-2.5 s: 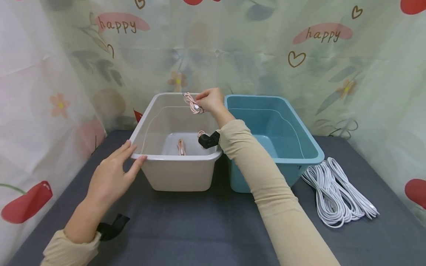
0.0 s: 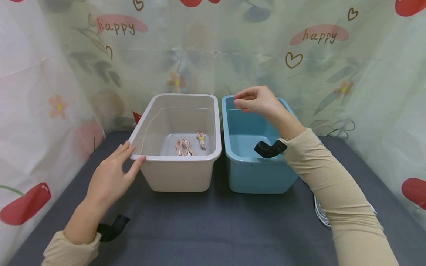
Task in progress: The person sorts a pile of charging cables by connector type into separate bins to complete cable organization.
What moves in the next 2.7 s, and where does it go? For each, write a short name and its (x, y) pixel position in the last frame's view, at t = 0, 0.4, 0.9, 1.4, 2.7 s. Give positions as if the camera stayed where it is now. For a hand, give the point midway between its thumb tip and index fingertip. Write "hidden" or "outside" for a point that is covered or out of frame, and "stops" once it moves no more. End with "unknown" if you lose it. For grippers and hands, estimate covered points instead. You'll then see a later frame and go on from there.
left hand: (143, 152) (146, 149) (187, 140) (232, 150) (241, 159)
right hand: (234, 102) (260, 112) (299, 124) (324, 144) (320, 188)

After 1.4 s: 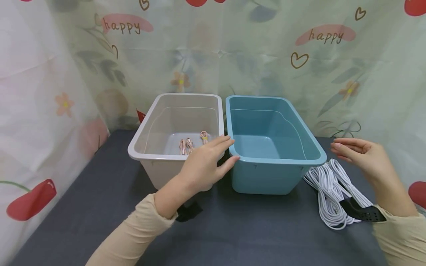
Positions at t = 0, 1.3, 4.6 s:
white bundled cable: (328, 194) (328, 194) (342, 144)
left hand: (235, 150) (245, 159) (244, 159)
right hand: (329, 145) (325, 190) (348, 144)

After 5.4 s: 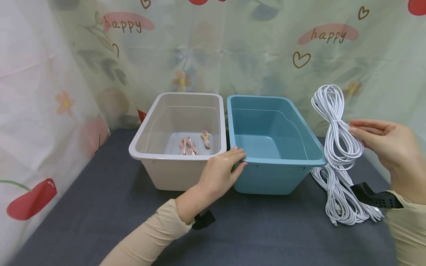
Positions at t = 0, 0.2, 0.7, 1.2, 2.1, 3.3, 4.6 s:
white bundled cable: (336, 126) (330, 120) (309, 109) (291, 107) (277, 111) (278, 120) (273, 150)
right hand: (343, 127) (337, 121) (315, 110) (296, 105) (282, 108) (282, 116) (297, 113)

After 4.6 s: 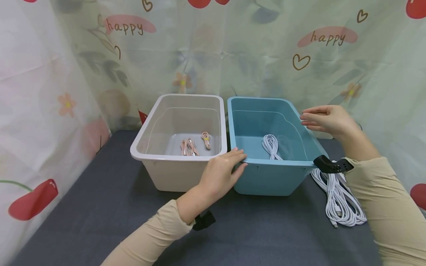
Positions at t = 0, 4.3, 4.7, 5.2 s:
white bundled cable: hidden hidden (349, 157) (346, 146)

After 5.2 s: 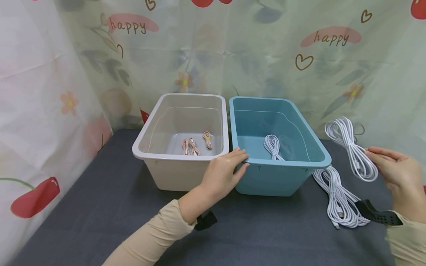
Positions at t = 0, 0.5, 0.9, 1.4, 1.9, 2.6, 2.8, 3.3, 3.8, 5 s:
white bundled cable: (349, 147) (346, 134) (343, 122) (322, 110) (295, 107) (276, 111) (273, 112) (274, 117) (259, 151) (259, 151)

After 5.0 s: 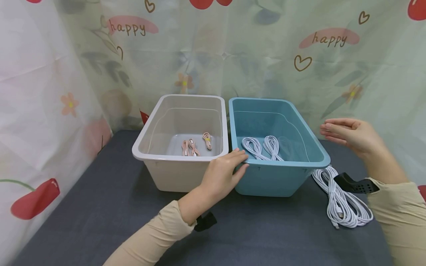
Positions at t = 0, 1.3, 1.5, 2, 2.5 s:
right hand: (320, 126) (334, 184) (334, 188) (332, 191) (332, 192)

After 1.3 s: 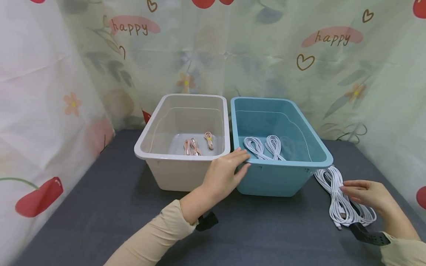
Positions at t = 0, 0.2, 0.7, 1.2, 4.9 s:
white bundled cable: (339, 194) (339, 194) (339, 194) (339, 194) (350, 137)
right hand: (337, 185) (337, 188) (335, 191) (335, 192) (353, 136)

